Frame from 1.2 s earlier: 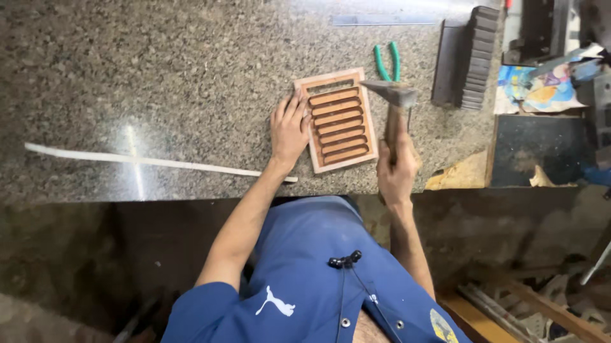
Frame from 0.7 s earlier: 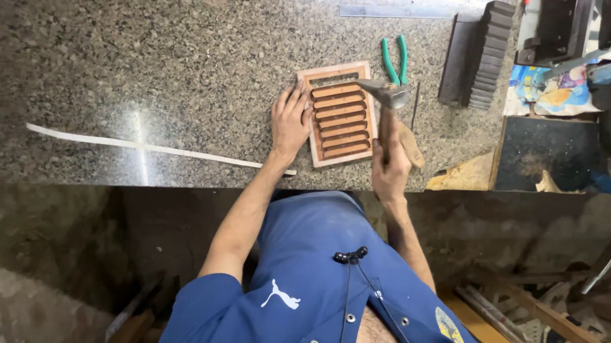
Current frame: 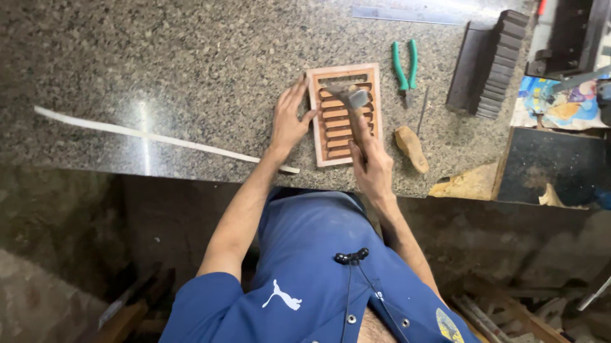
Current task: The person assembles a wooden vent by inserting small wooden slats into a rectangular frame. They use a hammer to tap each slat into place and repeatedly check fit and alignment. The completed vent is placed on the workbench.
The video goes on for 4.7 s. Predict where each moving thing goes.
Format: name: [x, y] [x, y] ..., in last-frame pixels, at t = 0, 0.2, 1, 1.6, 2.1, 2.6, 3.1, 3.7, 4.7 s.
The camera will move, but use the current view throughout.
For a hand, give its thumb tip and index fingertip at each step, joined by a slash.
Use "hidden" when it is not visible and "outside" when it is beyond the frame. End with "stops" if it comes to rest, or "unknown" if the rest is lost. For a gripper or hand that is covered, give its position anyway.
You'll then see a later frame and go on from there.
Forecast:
wooden slatted vent frame: [345, 114] [345, 115] [341, 109] [345, 88] [345, 87] [346, 84] [347, 84] [350, 90] [358, 91]
wooden-handled hammer: [358, 122] [348, 118] [422, 140] [376, 101] [371, 98] [369, 159] [442, 171] [493, 155] [493, 155]
green-handled pliers: [406, 74] [406, 74] [406, 74] [406, 74] [406, 74] [406, 74] [406, 74] [406, 74] [427, 70]
left hand: [331, 103]/[312, 61] [333, 104]/[301, 56] [317, 113]/[310, 78] [328, 132]/[323, 116] [327, 133]/[324, 119] [326, 131]/[324, 118] [328, 135]/[329, 112] [330, 128]/[319, 112] [328, 125]/[322, 120]
right hand: [344, 133]/[356, 103] [344, 136]/[355, 104] [405, 153]/[429, 130] [363, 119]/[379, 88] [366, 130]/[377, 101] [369, 177]/[379, 153] [436, 186]/[452, 169] [455, 122]/[458, 113] [422, 84]/[435, 42]

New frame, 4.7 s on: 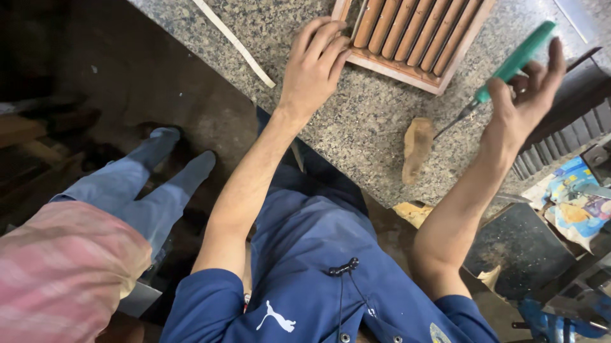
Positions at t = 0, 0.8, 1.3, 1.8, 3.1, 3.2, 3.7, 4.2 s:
wooden slatted vent frame: [412, 33] [414, 28] [421, 12] [420, 9] [419, 1] [416, 5] [431, 23] [425, 32]
green-handled pliers: [509, 69] [509, 112] [482, 74] stops
small wooden slat with white edge: hidden hidden hidden hidden outside [595, 57] [414, 149] [398, 140]
left hand: [347, 53]/[343, 40] [351, 57]/[341, 51] [358, 77]/[351, 55] [356, 72]/[350, 49] [380, 51]/[370, 17] [377, 55]/[366, 23] [398, 101]/[391, 83] [364, 118]/[365, 110]
right hand: [486, 84]/[546, 40] [533, 92]/[520, 81] [534, 56]/[567, 45] [486, 66]/[516, 55] outside [607, 6]/[609, 18] [435, 120]/[442, 110] [393, 143]/[403, 121]

